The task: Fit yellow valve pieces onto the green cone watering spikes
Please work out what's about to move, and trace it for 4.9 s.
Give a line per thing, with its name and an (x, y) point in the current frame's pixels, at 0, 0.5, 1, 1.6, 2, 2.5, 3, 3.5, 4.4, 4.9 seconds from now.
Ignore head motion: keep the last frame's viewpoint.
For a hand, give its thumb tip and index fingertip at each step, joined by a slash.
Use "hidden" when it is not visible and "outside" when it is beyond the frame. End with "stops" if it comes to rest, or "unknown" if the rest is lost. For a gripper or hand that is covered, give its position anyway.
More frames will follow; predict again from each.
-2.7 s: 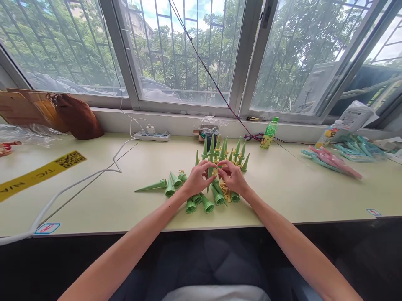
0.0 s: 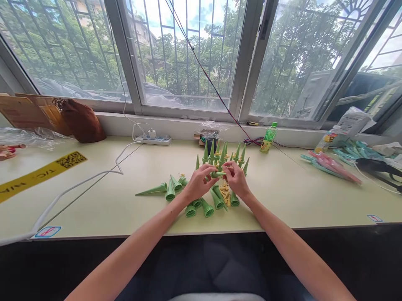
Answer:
green cone watering spike: (217, 174) (216, 170) (219, 171) (240, 165) (238, 169) (238, 171) hidden hidden hidden hidden
left hand: (218, 179)/(219, 173) (215, 176)/(215, 173) (216, 178)/(218, 174) (210, 174)/(216, 173) (209, 174)/(216, 172) (214, 175)/(217, 173) (213, 176)/(217, 174) (214, 176)/(217, 176) (218, 185)/(218, 184) (218, 183)/(218, 182)
right hand: (223, 167)/(223, 168) (224, 167)/(223, 170) (219, 173)/(219, 175) (236, 162)/(236, 168) (239, 162)/(240, 168) (237, 163)/(238, 168) (230, 168)/(228, 169) (228, 175)/(224, 174) stops

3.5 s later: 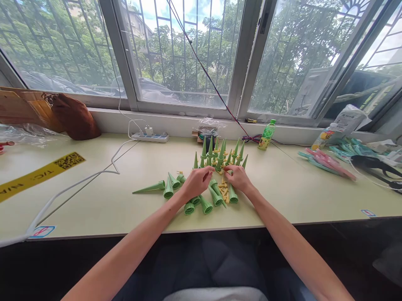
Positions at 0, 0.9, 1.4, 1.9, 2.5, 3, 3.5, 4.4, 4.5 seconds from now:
green cone watering spike: (216, 189) (216, 189) (216, 188) (216, 177) (219, 172) (218, 172) (208, 161) (205, 157) (204, 157)
left hand: (212, 174)/(215, 173) (217, 182)/(216, 181) (216, 180)/(217, 180) (212, 169)/(212, 167) (213, 170)/(214, 171) (217, 178)/(216, 172) (213, 168)/(209, 171) (210, 165)/(208, 168) (210, 165)/(208, 168)
right hand: (226, 172)/(222, 171) (226, 172)/(222, 171) (225, 171)/(222, 170) (217, 179)/(215, 173) (216, 174)/(214, 172) (215, 174)/(217, 178) (217, 172)/(216, 172) (219, 176)/(217, 178) (219, 181)/(219, 182)

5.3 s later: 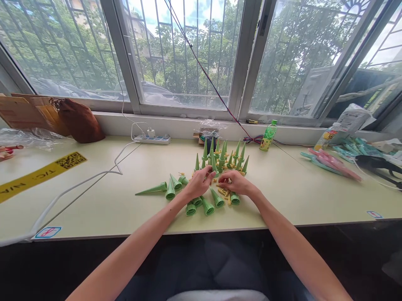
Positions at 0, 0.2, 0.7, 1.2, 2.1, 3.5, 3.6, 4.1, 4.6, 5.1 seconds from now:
green cone watering spike: (214, 166) (214, 166) (213, 164) (213, 164) (215, 165) (216, 169) (216, 169) (216, 169) (218, 174) (219, 173)
yellow valve piece: (219, 184) (219, 184) (218, 177) (219, 168) (219, 169) (221, 172) (221, 172) (221, 173) (222, 172) (223, 170)
left hand: (216, 173)/(214, 176) (216, 173)/(214, 176) (215, 171)/(215, 174) (215, 171)/(214, 174) (217, 173)/(216, 175) (217, 176)/(216, 175) (217, 176)/(216, 176) (217, 176)/(217, 174) (218, 178)/(221, 173) (217, 174)/(217, 166)
right hand: (219, 185)/(219, 186) (219, 186)/(218, 185) (221, 178)/(217, 180) (223, 169)/(218, 169) (222, 170)/(219, 170) (222, 169)/(226, 181) (222, 168)/(226, 180) (222, 168)/(226, 180) (222, 168)/(227, 182) (225, 166)/(228, 177)

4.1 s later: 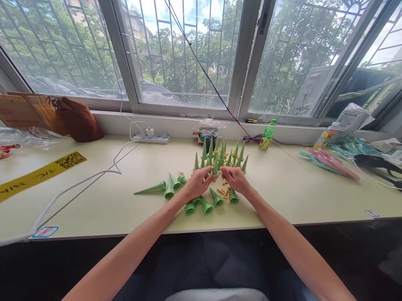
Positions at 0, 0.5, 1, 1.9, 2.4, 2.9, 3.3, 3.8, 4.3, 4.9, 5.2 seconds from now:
green cone watering spike: (215, 169) (217, 174) (219, 173) (216, 176) (218, 170) (216, 155) (219, 166) (218, 164) (217, 170) (220, 166) (221, 168)
yellow valve piece: (220, 172) (221, 172) (222, 169) (220, 170) (222, 166) (222, 155) (224, 166) hidden hidden hidden hidden
left hand: (216, 175)/(216, 173) (217, 178)/(220, 173) (216, 174)/(216, 165) (219, 176)/(215, 171) (214, 169)/(211, 167) (211, 145)/(219, 169) (218, 162)/(221, 173) (223, 175)/(217, 175) (219, 172)/(223, 166) (219, 162)/(220, 169) (220, 166)/(219, 168)
right hand: (221, 168)/(225, 179) (221, 167)/(226, 182) (224, 166)/(227, 177) (222, 168)/(226, 178) (225, 162)/(228, 174) (225, 152)/(226, 162) (227, 163)/(228, 173) (226, 162)/(230, 173) (223, 161)/(227, 172) (229, 157)/(230, 170) (226, 159)/(229, 170)

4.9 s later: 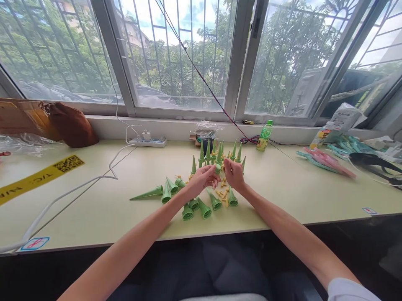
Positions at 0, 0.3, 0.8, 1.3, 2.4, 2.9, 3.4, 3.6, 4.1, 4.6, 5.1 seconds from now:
green cone watering spike: (232, 198) (232, 198) (232, 198) (232, 198) (234, 197) (229, 185) stops
left hand: (216, 165)/(218, 172) (218, 168)/(217, 171) (219, 172)/(215, 169) (219, 175)/(217, 166) (230, 215)/(239, 210) (223, 194)/(227, 194) (217, 160)/(220, 180) (215, 159)/(221, 178) (221, 173)/(217, 180) (219, 175)/(219, 176) (220, 167)/(219, 166)

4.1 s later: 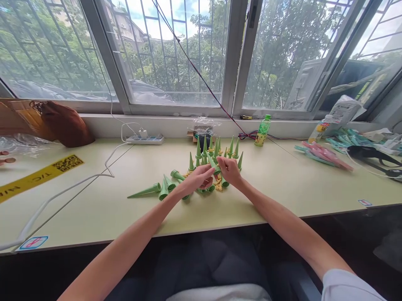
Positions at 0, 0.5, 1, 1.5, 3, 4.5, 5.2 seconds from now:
green cone watering spike: (214, 165) (214, 165) (217, 161) (216, 165) (214, 168) (215, 175) (210, 176)
left hand: (217, 170)/(214, 176) (216, 172)/(216, 173) (216, 164)/(216, 162) (216, 162)/(215, 170) (216, 172)/(216, 161) (211, 166)/(217, 186) (211, 179)/(213, 188)
right hand: (218, 158)/(225, 169) (217, 158)/(226, 169) (223, 154)/(226, 167) (219, 157)/(223, 169) (216, 158)/(223, 170) (218, 162)/(223, 176) (216, 171)/(221, 184)

